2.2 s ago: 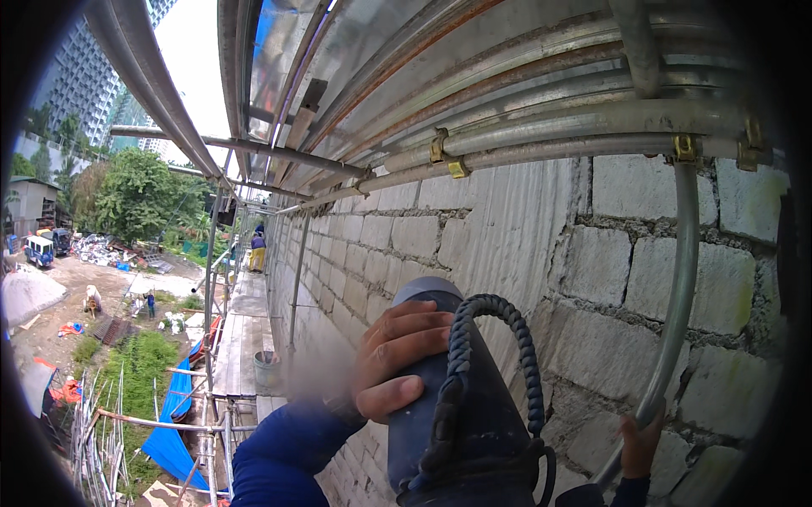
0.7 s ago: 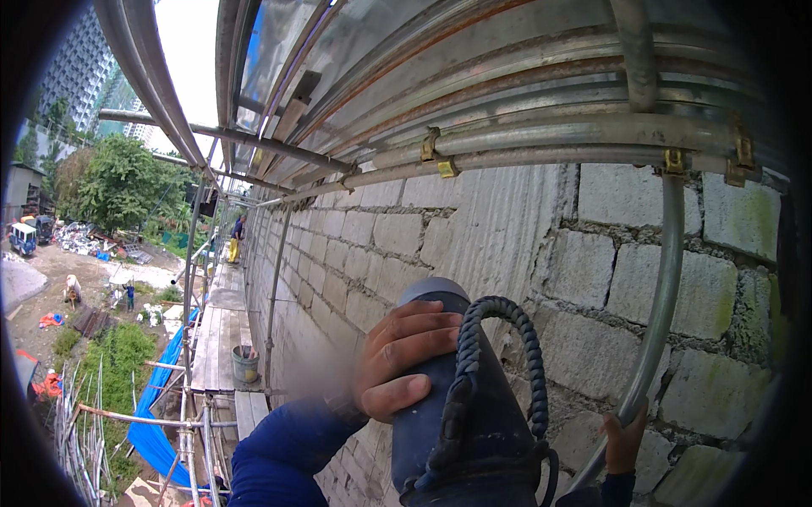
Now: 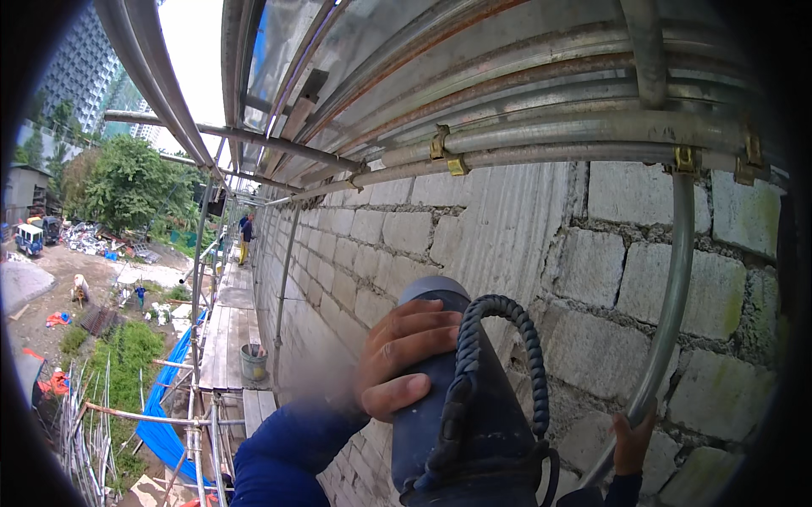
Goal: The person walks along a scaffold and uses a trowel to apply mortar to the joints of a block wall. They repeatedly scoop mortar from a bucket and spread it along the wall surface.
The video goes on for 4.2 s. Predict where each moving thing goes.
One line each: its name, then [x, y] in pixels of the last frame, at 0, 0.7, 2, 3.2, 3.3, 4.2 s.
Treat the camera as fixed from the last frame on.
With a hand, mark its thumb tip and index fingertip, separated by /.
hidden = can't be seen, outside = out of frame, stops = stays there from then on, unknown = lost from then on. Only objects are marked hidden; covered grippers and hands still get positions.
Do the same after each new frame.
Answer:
dark blue water bottle with braided handle: [457, 399] hidden [439, 403] [457, 406] [459, 407] hidden

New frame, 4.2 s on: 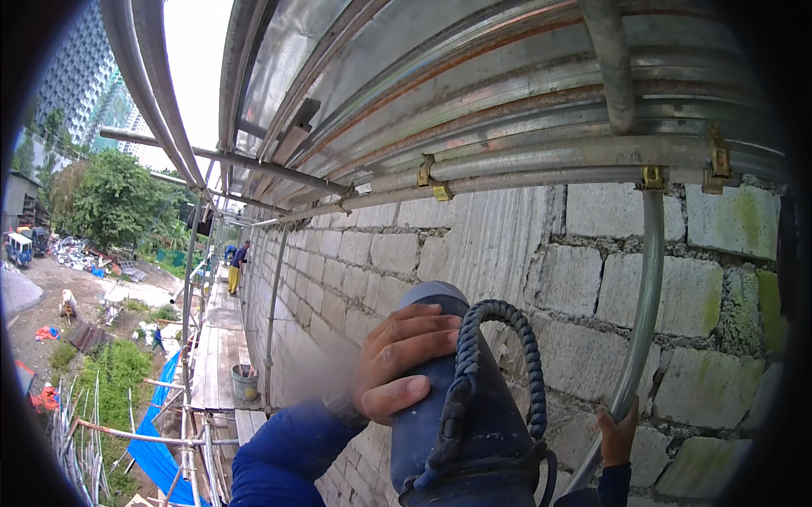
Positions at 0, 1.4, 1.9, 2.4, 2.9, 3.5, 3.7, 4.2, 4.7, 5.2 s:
dark blue water bottle with braided handle: hidden [465, 404] [468, 405] [471, 405] [473, 402] [444, 425] [431, 423] [421, 343] [426, 312] [429, 311]
right hand: [604, 415]/[631, 391] [604, 415]/[626, 391] [604, 415]/[630, 391] [602, 415]/[629, 391] [601, 415]/[629, 393] [608, 414]/[628, 394] [615, 417]/[633, 400] [621, 418]/[640, 407] [619, 422]/[644, 405] [613, 419]/[639, 399]

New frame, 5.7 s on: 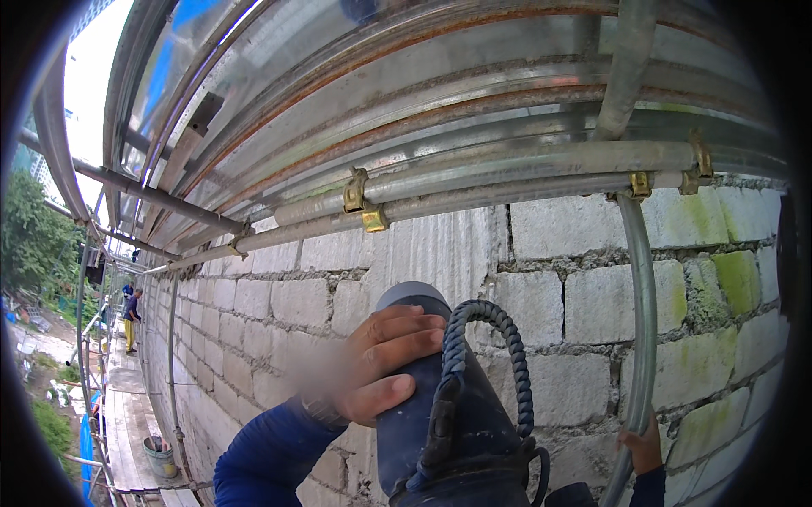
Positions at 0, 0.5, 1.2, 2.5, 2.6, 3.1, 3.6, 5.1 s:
dark blue water bottle with braided handle: [445, 404] [457, 401] [476, 400] [442, 460] [425, 480] outside outside outside
left hand: [413, 382]/[425, 370] [424, 380]/[437, 369] [442, 381]/[461, 362] [431, 472]/[427, 427] [418, 494]/[405, 441] outside outside outside
right hand: [626, 435]/[643, 402] [624, 432]/[638, 403] [625, 432]/[637, 407] [627, 434]/[637, 415] [633, 431]/[640, 417] [650, 424]/[655, 403] [562, 504]/[573, 494] outside

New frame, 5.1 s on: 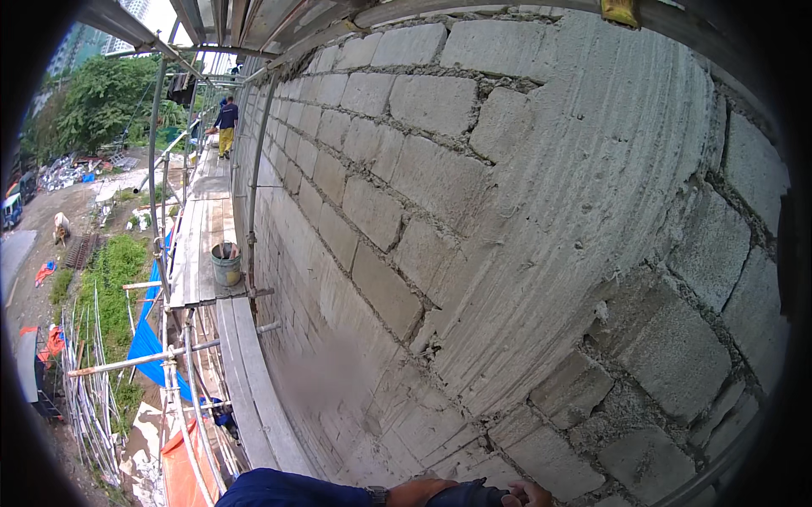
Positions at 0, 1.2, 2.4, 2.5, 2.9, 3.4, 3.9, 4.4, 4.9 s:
dark blue water bottle with braided handle: [467, 496] outside outside outside hidden hidden outside outside outside
left hand: outside/[464, 490] outside/[462, 492] outside outside outside outside outside outside outside
right hand: [504, 499]/[513, 493] outside/[508, 505] outside outside unknown

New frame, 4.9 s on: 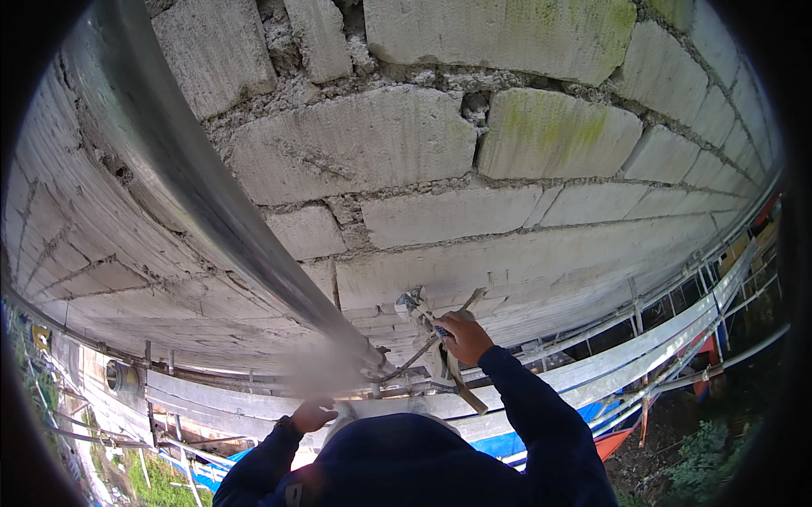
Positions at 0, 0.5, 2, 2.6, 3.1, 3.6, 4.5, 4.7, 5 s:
dark blue water bottle with braided handle: [445, 332] [451, 329] [423, 351] [419, 363] [373, 369] hidden hidden hidden hidden
left hand: [336, 414]/[332, 402] [327, 416]/[322, 407] [319, 427]/[316, 422] [321, 431]/[318, 425] [305, 443]/[305, 440] [244, 441]/[244, 438] [173, 413]/[174, 413] [164, 421]/[165, 421] [165, 425]/[168, 426]
right hand: [448, 339]/[438, 320] [452, 338]/[457, 317] [423, 368]/[429, 360] [420, 373]/[430, 366] [332, 395]/[330, 392] [123, 229]/[121, 226] unknown

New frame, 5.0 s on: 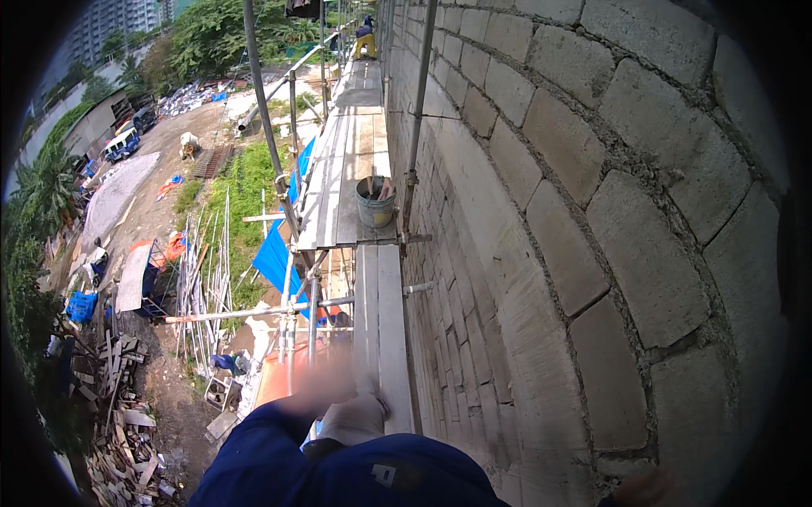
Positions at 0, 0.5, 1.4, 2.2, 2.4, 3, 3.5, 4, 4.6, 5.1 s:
green mortar bucket with hand tools: [376, 200] [376, 200] [376, 200] [373, 199] [375, 208] [381, 198] [382, 143] [362, 108] [340, 101] [339, 95]
left hand: [355, 396]/[353, 391] [310, 270]/[327, 276] [296, 240]/[295, 241] [270, 81]/[264, 75] [275, 92]/[268, 91] [254, 93]/[252, 102] [249, 83]/[243, 91] [297, 60]/[291, 60] [295, 63]/[288, 62] [286, 73]/[280, 69]
right hand: [658, 466]/[662, 468] [366, 230]/[367, 207] [408, 196]/[411, 200] [370, 190]/[378, 196] [365, 197]/[374, 205] [378, 194]/[380, 196] [376, 139]/[377, 143] [361, 105]/[361, 107] [335, 104]/[336, 106] [342, 94]/[343, 97]

